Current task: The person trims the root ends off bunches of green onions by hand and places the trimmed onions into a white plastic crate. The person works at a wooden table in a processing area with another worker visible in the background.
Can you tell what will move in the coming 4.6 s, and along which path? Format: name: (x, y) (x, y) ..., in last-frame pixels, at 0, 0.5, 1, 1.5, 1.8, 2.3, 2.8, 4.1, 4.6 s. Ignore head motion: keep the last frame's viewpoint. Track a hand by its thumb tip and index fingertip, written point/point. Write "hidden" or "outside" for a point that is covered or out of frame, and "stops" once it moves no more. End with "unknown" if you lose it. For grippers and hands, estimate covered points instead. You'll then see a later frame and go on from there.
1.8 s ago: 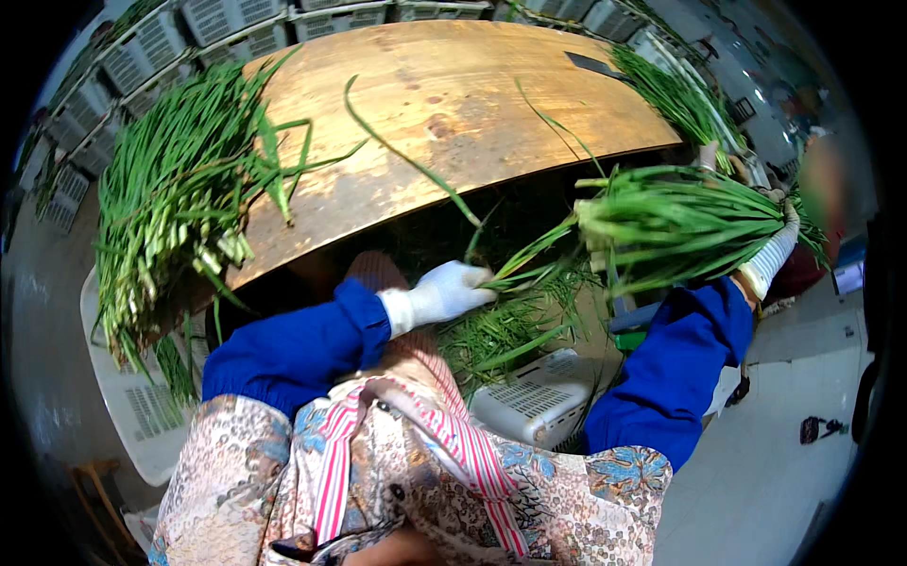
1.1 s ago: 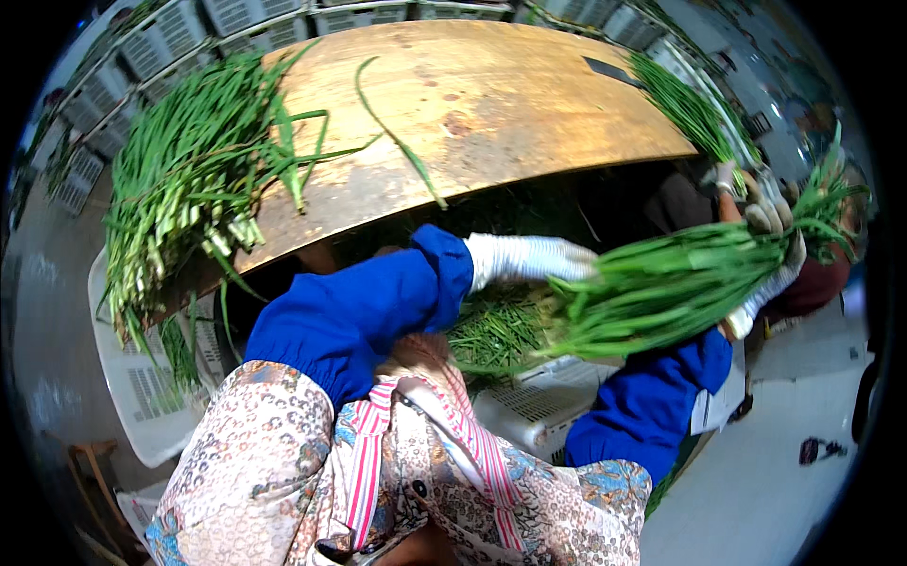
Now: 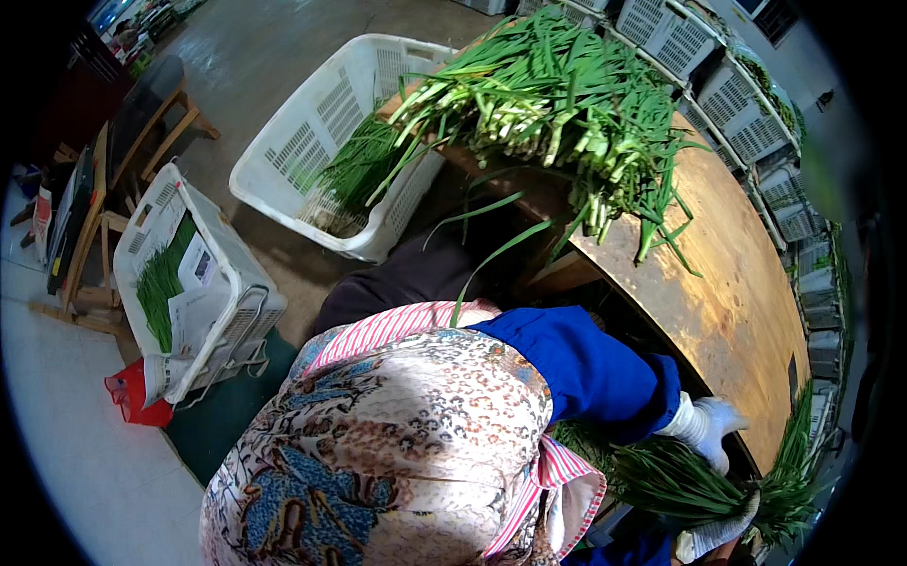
large bunch of green onions: (701, 488) (774, 403) (729, 329) (718, 304) (721, 310) (705, 302) (718, 294) (707, 286) (742, 327)
left hand: (715, 473)/(741, 424) (764, 430)/(774, 422) (786, 268)/(789, 277) (769, 227)/(774, 238) (772, 234)/(777, 244) (750, 214)/(750, 217) (764, 203)/(762, 205) (747, 198)/(747, 196) (799, 267)/(798, 264)
right hand: (754, 501)/(754, 480) (774, 415)/(785, 396) (705, 439)/(716, 428) (662, 454)/(662, 458) (722, 407)/(734, 396) (679, 433)/(683, 406) (626, 435)/(623, 434) (610, 447)/(621, 444) (714, 392)/(753, 380)

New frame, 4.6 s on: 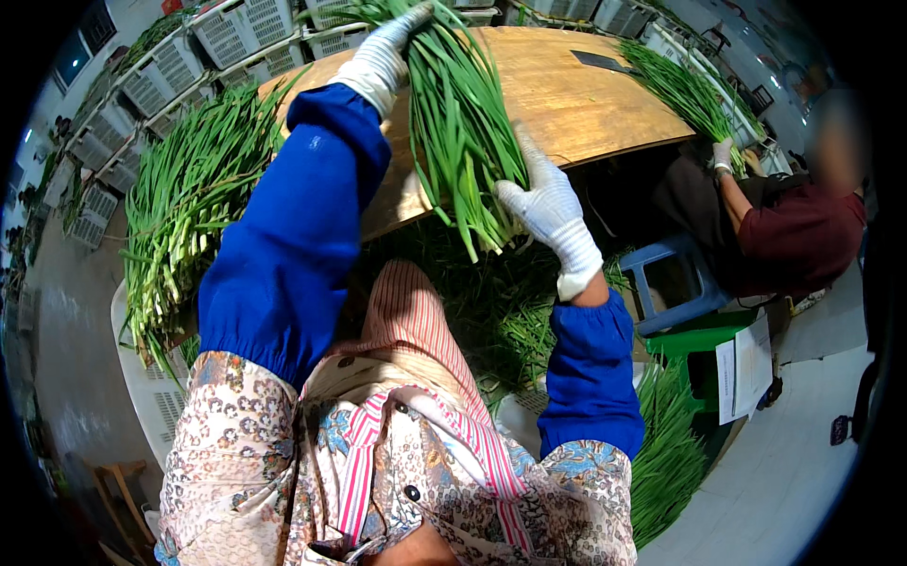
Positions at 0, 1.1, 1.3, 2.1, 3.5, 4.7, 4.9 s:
large bunch of green onions: (456, 120) (441, 136) (434, 136) (448, 129) (515, 103) (495, 182) (453, 152)
left hand: (427, 26)/(432, 24) (421, 157)/(377, 123) (396, 162)/(365, 137) (429, 168)/(407, 117) (519, 119)/(518, 74) (487, 77)/(515, 73) (416, 55)/(438, 46)
right hand: (502, 185)/(520, 127) (482, 136)/(506, 112) (478, 116)/(494, 107) (584, 172)/(569, 168) (526, 88)/(521, 60) (567, 142)/(558, 121) (517, 244)/(509, 218)

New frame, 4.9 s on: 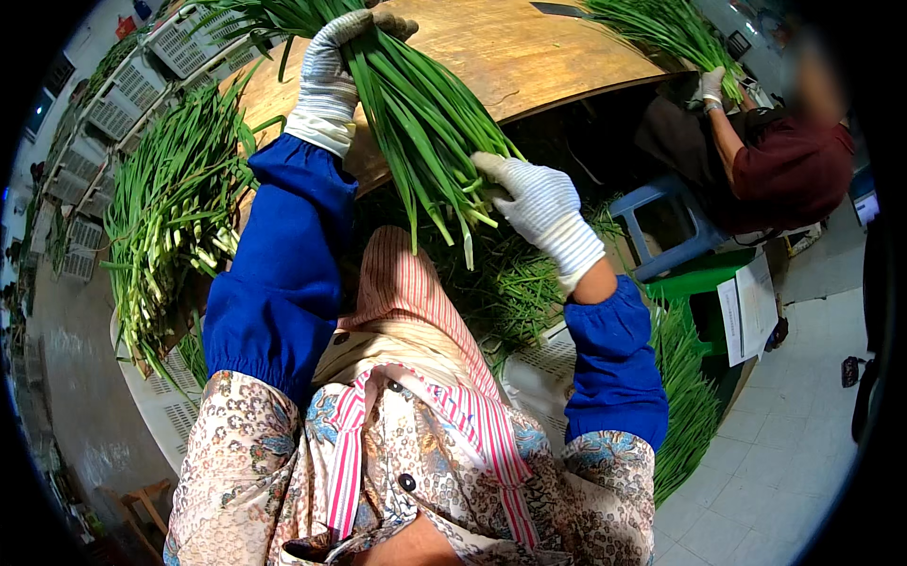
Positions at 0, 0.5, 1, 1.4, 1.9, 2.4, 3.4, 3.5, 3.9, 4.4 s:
large bunch of green onions: (411, 106) (395, 106) (401, 106) (389, 116) (386, 104) (379, 97) (379, 99) (376, 98) (373, 103) (372, 112)
left hand: (358, 17)/(380, 6) (328, 18)/(341, 17) (343, 21)/(358, 24) (328, 40)/(335, 47) (323, 31)/(334, 32) (326, 23)/(341, 13) (319, 29)/(326, 31) (315, 29)/(323, 31) (313, 30)/(321, 31) (310, 41)/(318, 38)
right hand: (493, 191)/(480, 165) (524, 185)/(520, 173) (487, 265)/(499, 262) (478, 208)/(487, 203) (503, 207)/(503, 198) (483, 152)/(477, 142) (534, 206)/(536, 207) (553, 224)/(552, 217) (471, 158)/(474, 148) (514, 199)/(530, 164)

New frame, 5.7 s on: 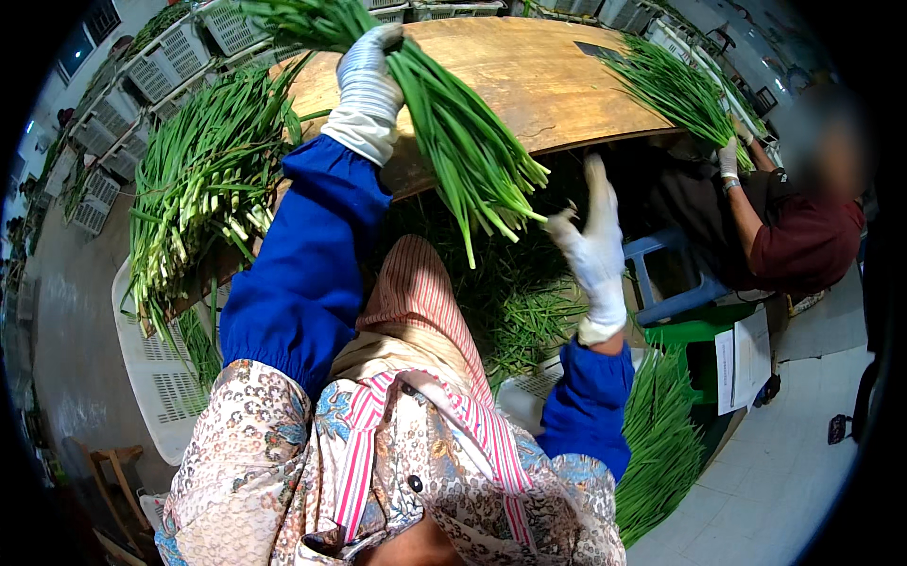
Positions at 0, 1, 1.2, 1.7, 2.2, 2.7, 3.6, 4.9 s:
large bunch of green onions: (442, 116) (432, 99) (428, 92) (440, 91) stops
left hand: (393, 26)/(396, 29) (424, 174)/(418, 143) (443, 172)/(441, 147) (441, 180)/(439, 168) (429, 187)/(422, 180) (481, 145)/(483, 132) (473, 178)/(474, 165) (358, 175)/(370, 162)
right hand: (533, 229)/(587, 173) (499, 132)/(509, 100) (511, 123)/(522, 93) (545, 116)/(554, 96) (509, 127)/(509, 128) (547, 138)/(539, 133) (512, 142)/(513, 149) (540, 134)/(541, 121)

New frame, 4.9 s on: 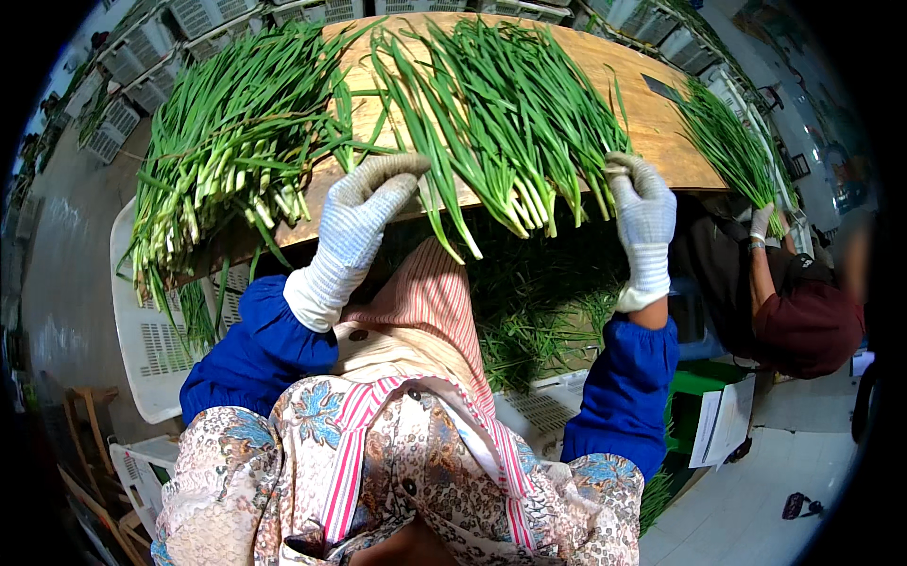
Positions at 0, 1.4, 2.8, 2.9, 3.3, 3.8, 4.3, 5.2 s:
small handful of green onions: hidden hidden hidden hidden hidden (425, 160) (440, 171) (403, 168)
left hand: (409, 180)/(421, 166) (499, 191)/(507, 174) (505, 184)/(518, 148) (502, 177)/(517, 145) (501, 172)/(516, 148) (395, 191)/(407, 176) (434, 223)/(462, 219) (437, 205)/(452, 207)
right hand: (602, 174)/(604, 159) (574, 171)/(574, 157) (633, 305)/(633, 301) (609, 306)/(614, 296) (526, 239)/(520, 212) (609, 197)/(614, 167) (478, 256)/(477, 230) (514, 205)/(525, 203)

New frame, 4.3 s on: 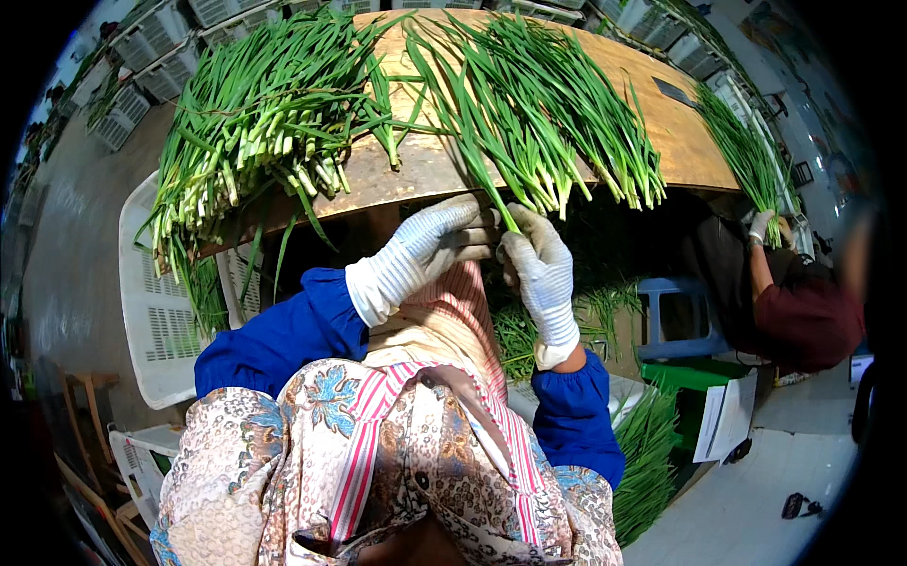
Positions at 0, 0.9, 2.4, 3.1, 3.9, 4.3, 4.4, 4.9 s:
small handful of green onions: (475, 156) (441, 151) (466, 190) (452, 200) (448, 164) (448, 179) (449, 184) (459, 211)
left hand: (471, 203)/(494, 203) (476, 186)/(487, 189) (507, 237)/(516, 235) (508, 250)/(510, 250) (488, 194)/(497, 196) (487, 219)/(496, 214) (486, 225)/(496, 220) (503, 268)/(503, 261)
right hand: (511, 237)/(509, 214) (544, 190)/(555, 189) (523, 275)/(536, 253) (528, 267)/(525, 267) (524, 228)/(524, 206) (530, 249)/(527, 241) (509, 255)/(508, 249) (525, 277)/(530, 282)

